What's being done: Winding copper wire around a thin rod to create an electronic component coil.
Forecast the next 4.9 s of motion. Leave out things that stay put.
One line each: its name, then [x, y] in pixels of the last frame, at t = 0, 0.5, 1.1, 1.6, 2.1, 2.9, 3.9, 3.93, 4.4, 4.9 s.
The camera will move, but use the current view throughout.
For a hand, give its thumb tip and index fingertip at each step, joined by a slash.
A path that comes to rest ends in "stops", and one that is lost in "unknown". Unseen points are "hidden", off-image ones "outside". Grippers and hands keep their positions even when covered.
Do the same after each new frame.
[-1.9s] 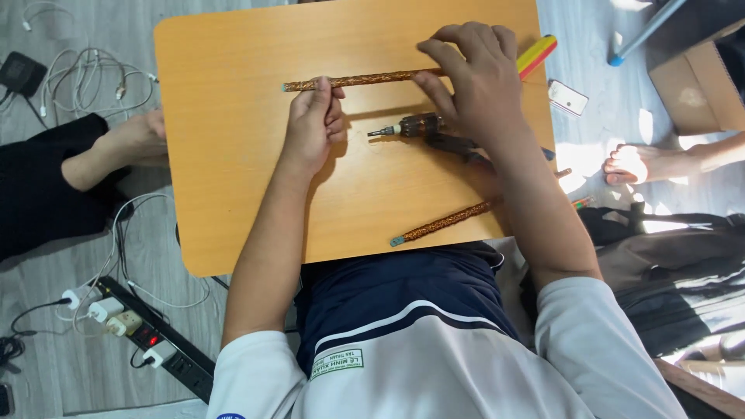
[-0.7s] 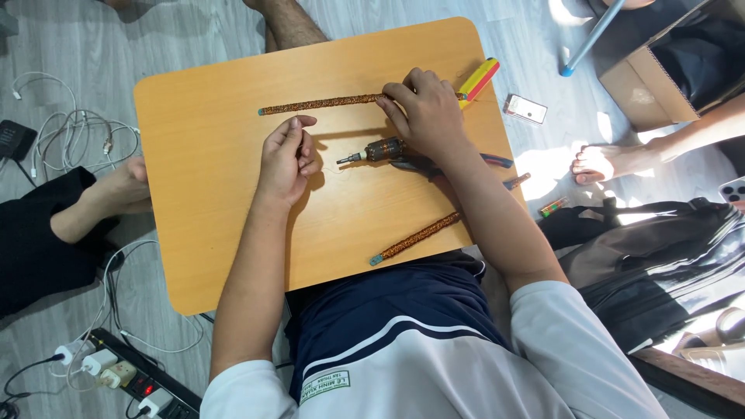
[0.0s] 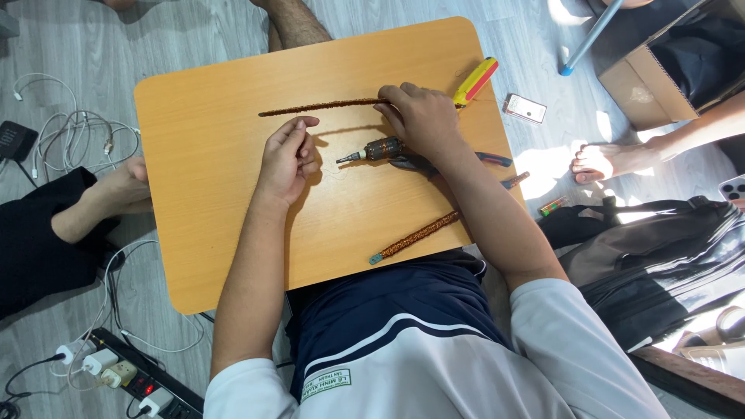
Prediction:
thin rod wound with copper wire: [361, 101] [360, 95] [361, 98] [363, 101] [353, 114] [343, 114] [355, 107] [355, 108] stops
left hand: [301, 122]/[314, 120] [295, 119]/[312, 123] [295, 119]/[312, 124] [290, 116]/[313, 126] [278, 115]/[301, 139] [281, 117]/[304, 133] [298, 121]/[312, 124] stops
right hand: [381, 104]/[384, 97] [381, 99]/[385, 93] [386, 100]/[390, 95] [383, 105]/[385, 97] [374, 115]/[373, 105] [364, 120]/[360, 105] [373, 107]/[379, 100] stops

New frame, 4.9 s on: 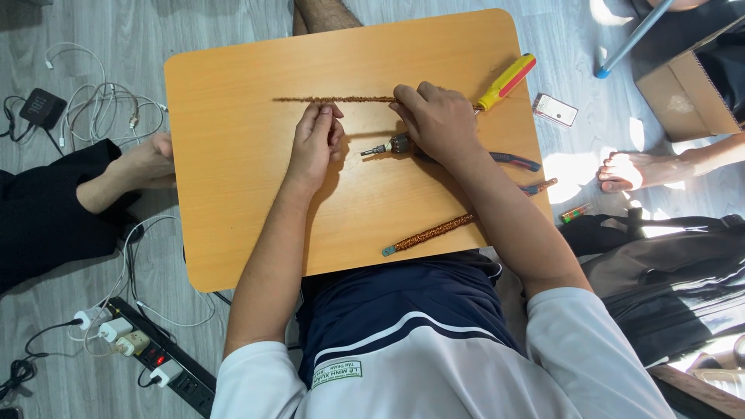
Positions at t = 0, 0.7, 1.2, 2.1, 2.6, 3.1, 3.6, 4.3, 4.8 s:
left hand: [325, 106]/[337, 114] [327, 107]/[338, 118] [319, 105]/[343, 120] [318, 100]/[340, 122] [311, 100]/[338, 117] [327, 103]/[345, 118] [337, 110]/[353, 113] [340, 109]/[357, 125] [340, 104]/[354, 111]
right hand: [397, 102]/[402, 95] [399, 96]/[411, 97] [392, 106]/[401, 100] [394, 99]/[401, 96] [394, 97]/[401, 90] [401, 96]/[401, 89] [402, 93]/[411, 88] [404, 95]/[413, 86] [407, 89]/[415, 84]

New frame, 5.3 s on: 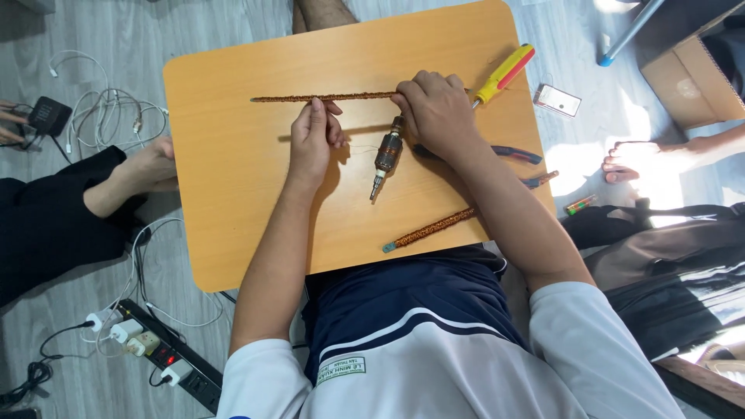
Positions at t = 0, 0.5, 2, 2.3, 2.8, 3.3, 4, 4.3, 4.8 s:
small motor armature: [388, 154] [388, 154] [374, 152] [375, 156] [375, 156] [365, 156] [364, 174] stops
right hand: [396, 92]/[403, 89] [394, 99]/[406, 94] [398, 94]/[406, 88] [391, 101]/[393, 86] [394, 94]/[394, 91] [398, 94]/[398, 89] [399, 97]/[398, 86] [396, 99]/[399, 78] [389, 106]/[397, 96]

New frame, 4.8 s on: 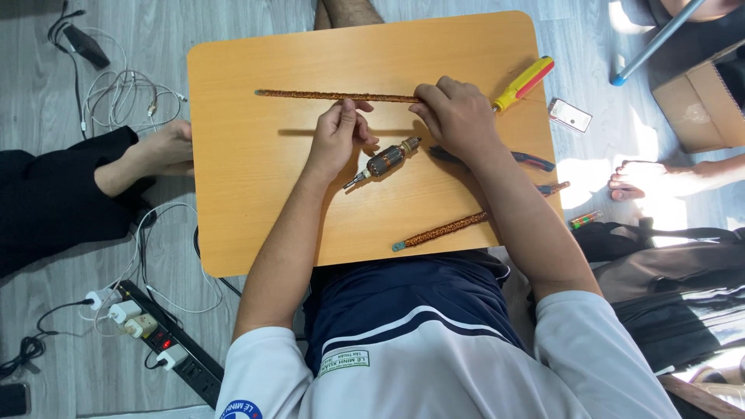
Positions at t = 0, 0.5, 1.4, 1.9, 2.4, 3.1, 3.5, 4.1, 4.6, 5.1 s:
thin rod wound with copper wire: [372, 98] [373, 98] [336, 109] [336, 113] [335, 110] [333, 112] [339, 114] [336, 111] [342, 110] [352, 104]
left hand: [344, 99]/[367, 109] [355, 103]/[373, 117] [322, 106]/[338, 132] [317, 114]/[333, 127] [323, 111]/[339, 130] [325, 111]/[342, 132] [320, 110]/[335, 130] [319, 104]/[341, 127] [335, 111]/[345, 131] [351, 110]/[366, 129]
right hand: [411, 102]/[420, 93] [414, 99]/[422, 92] [392, 110]/[401, 103] [387, 114]/[401, 112] [388, 113]/[398, 106] [390, 123]/[394, 107] [392, 112]/[397, 105] [388, 120]/[393, 107] [395, 109]/[402, 108] [405, 105]/[412, 100]

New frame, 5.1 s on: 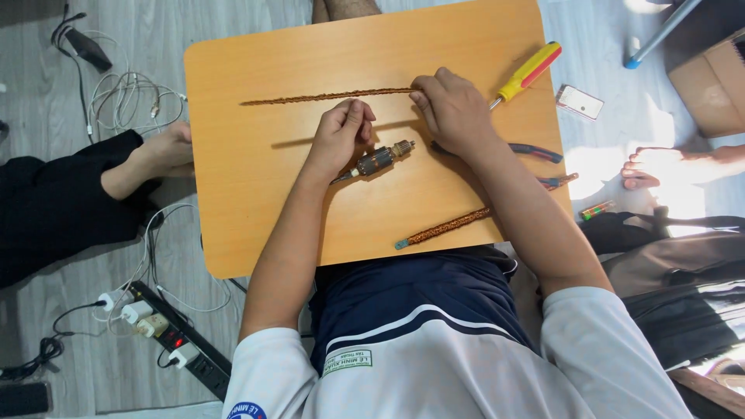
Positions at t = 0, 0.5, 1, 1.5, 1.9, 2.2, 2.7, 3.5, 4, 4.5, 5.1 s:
thin rod wound with copper wire: [359, 93] [348, 93] [344, 93] [352, 99] [349, 98] [342, 98] [345, 104] [347, 104] [349, 111] [351, 105] [340, 93]
left hand: [357, 99]/[373, 119] [341, 107]/[354, 100] [331, 95]/[354, 103] [335, 97]/[356, 111] [337, 99]/[354, 113] [335, 99]/[358, 112] [338, 105]/[357, 123] [351, 107]/[368, 124] [357, 112]/[375, 131] [359, 108]/[377, 124] [353, 107]/[371, 116]
right hand: [412, 94]/[418, 88] [410, 98]/[411, 92] [407, 99]/[410, 96] [403, 100]/[405, 88] [403, 107]/[406, 97] [402, 109]/[403, 93] [407, 107]/[412, 98] [407, 117]/[410, 109] [403, 113]/[413, 111] [408, 109]/[414, 104] [404, 103]/[410, 103]

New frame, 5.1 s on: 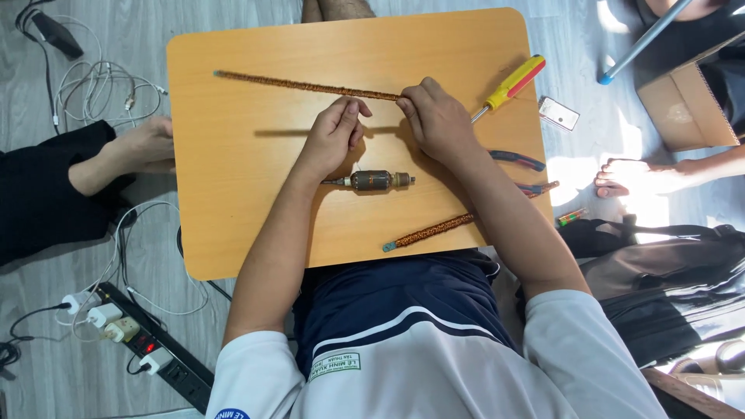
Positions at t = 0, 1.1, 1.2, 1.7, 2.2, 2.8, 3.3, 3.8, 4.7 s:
left hand: [351, 104]/[368, 114] [349, 101]/[367, 122] [348, 103]/[367, 121] [354, 104]/[369, 130] [354, 104]/[370, 128] [364, 111]/[379, 122] [363, 108]/[378, 105] [353, 99]/[372, 110] [353, 97]/[366, 117]

